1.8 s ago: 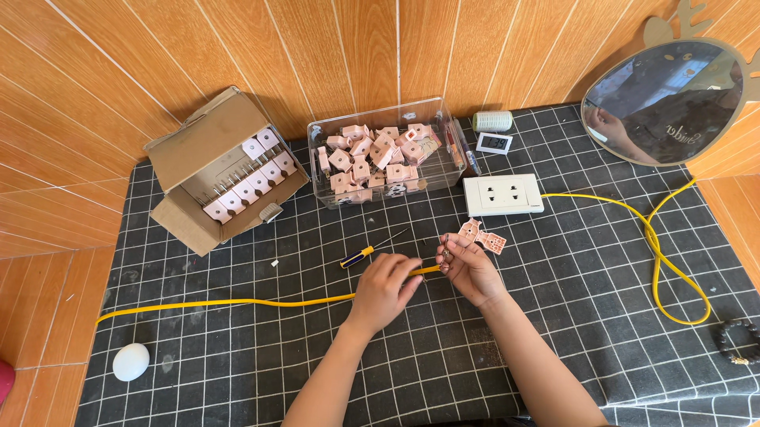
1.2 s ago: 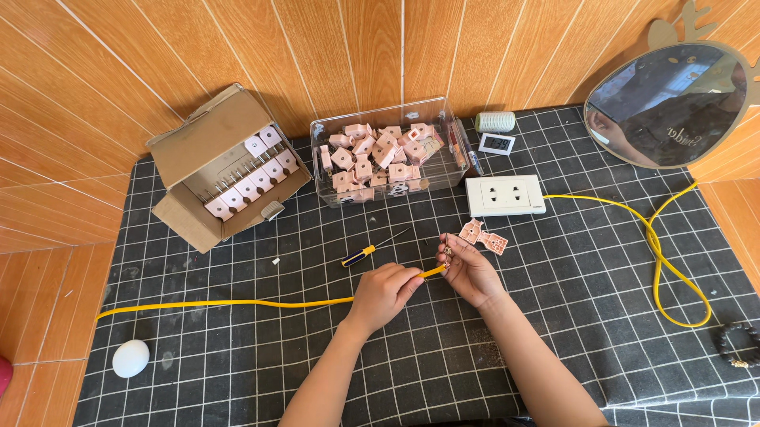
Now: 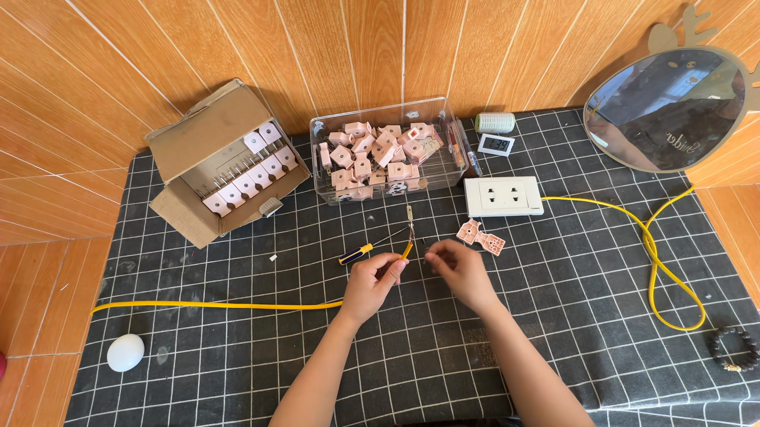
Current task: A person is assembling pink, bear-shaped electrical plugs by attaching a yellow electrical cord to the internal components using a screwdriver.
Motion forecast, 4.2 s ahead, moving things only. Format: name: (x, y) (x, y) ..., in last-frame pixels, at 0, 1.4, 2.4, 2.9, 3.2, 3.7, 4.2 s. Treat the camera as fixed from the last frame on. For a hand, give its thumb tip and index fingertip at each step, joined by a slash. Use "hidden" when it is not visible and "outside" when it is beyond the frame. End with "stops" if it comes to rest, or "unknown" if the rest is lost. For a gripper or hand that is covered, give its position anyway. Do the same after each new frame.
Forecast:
right hand: (427, 256)/(427, 255) (453, 239)/(449, 231) (449, 242)/(445, 236) (446, 245)/(444, 238) (441, 246)/(439, 240) (441, 243)/(439, 238) (447, 241)/(439, 235)

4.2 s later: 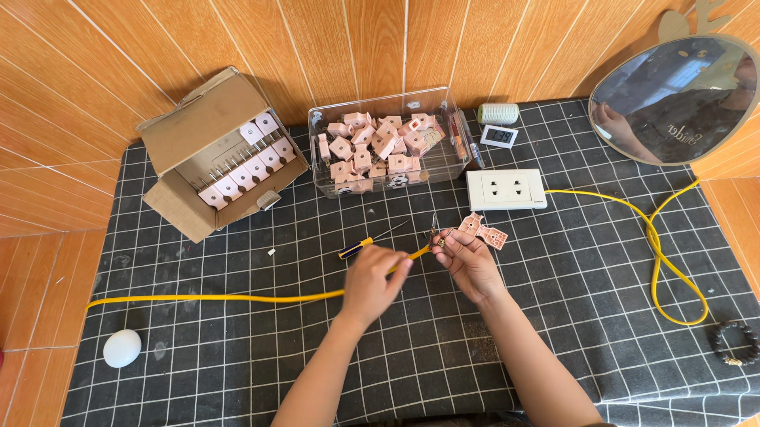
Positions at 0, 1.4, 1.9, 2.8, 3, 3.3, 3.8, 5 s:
yellow and blue screwdriver: (367, 242) (378, 255) (383, 253) (387, 258) (390, 258) (389, 256) (358, 240) (359, 245)
left hand: (408, 263)/(409, 259) (379, 254)/(376, 249) (380, 256)/(384, 254) (383, 258)/(390, 250) (387, 265)/(397, 263) (387, 265)/(398, 261) (358, 247)/(358, 232) (397, 260)/(399, 254)

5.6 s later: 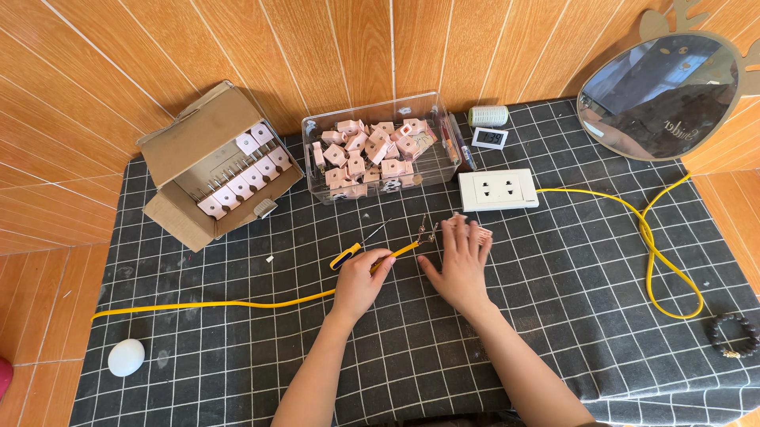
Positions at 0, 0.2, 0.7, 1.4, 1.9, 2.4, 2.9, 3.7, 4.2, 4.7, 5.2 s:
yellow electrical cord with metal prongs: (271, 305) (270, 305) (268, 306) (273, 308) (275, 311) (275, 312) (276, 312) (276, 323) (273, 332) (273, 327) (269, 337)
pink plug shell half: (481, 236) (453, 234) (446, 238) (456, 238) (447, 240) (438, 234) (437, 235) (436, 242) (420, 253) (420, 255) (408, 267)
pink plug shell half: (457, 221) (428, 230) (421, 235) stops
left hand: (391, 258)/(393, 252) (391, 257)/(393, 252) (391, 259)/(393, 254) (405, 266)/(407, 263) (408, 266)/(417, 251) (405, 268)/(417, 251) (402, 270)/(414, 251) (414, 274)/(418, 253) (415, 268)/(418, 259) (414, 269)/(409, 266) (400, 261)/(403, 253)
right hand: (418, 258)/(444, 224) (406, 271)/(417, 237) (442, 250)/(452, 228) (451, 233)/(443, 226) (437, 237)/(434, 230) (431, 246)/(427, 218) (433, 243)/(427, 219) (442, 236)/(425, 226) (420, 253)/(407, 238) (415, 259)/(407, 247) (403, 268)/(393, 259)

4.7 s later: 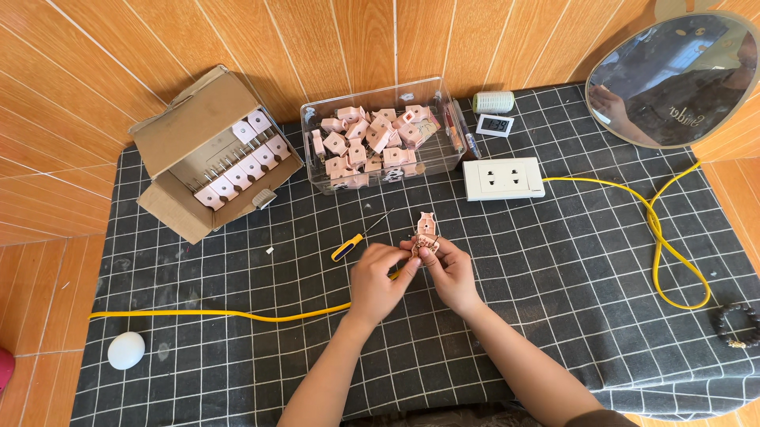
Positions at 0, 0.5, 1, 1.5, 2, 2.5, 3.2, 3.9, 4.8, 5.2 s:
yellow electrical cord with metal prongs: (275, 319) (271, 329) (271, 332) (272, 334) (272, 334) (272, 336) (270, 341) (270, 341) (272, 318) (273, 317)
pink plug shell half: (425, 246) (413, 258) (410, 264) (408, 266) (407, 269) (406, 282) (403, 293) (405, 283) (425, 249) (427, 245)
left hand: (419, 260)/(413, 257) (405, 253)/(408, 244) (406, 256)/(410, 247) (404, 257)/(408, 250) (404, 258)/(410, 253) (399, 261)/(399, 267) (403, 274)/(404, 282) (401, 256)/(406, 264) (415, 262)/(420, 266) (420, 261)/(426, 273)
right hand: (419, 250)/(410, 238) (407, 259)/(396, 250) (406, 266)/(394, 261) (405, 270)/(395, 267) (402, 267)/(391, 272) (396, 279)/(391, 292) (396, 299)/(392, 307) (394, 283)/(391, 290) (425, 247)/(409, 243) (426, 244)/(413, 245)

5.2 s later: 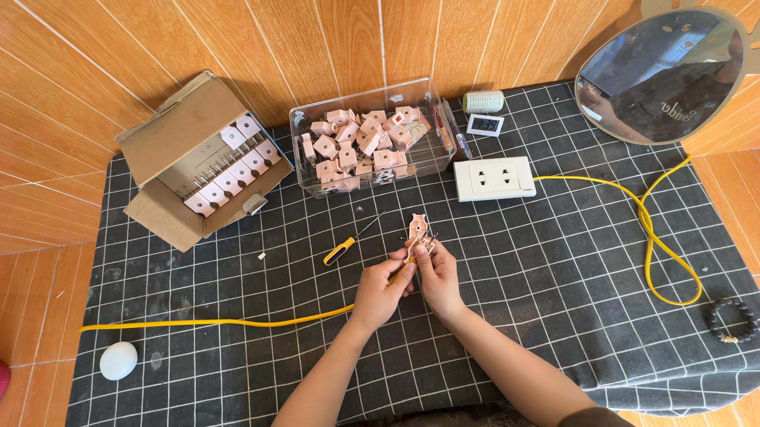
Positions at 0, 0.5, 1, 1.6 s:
pink plug shell half: (418, 227) (421, 225) (405, 221) (385, 216)
left hand: (413, 263)/(419, 275) (410, 235)/(415, 220) (403, 222)/(399, 222) (388, 233)/(390, 210)

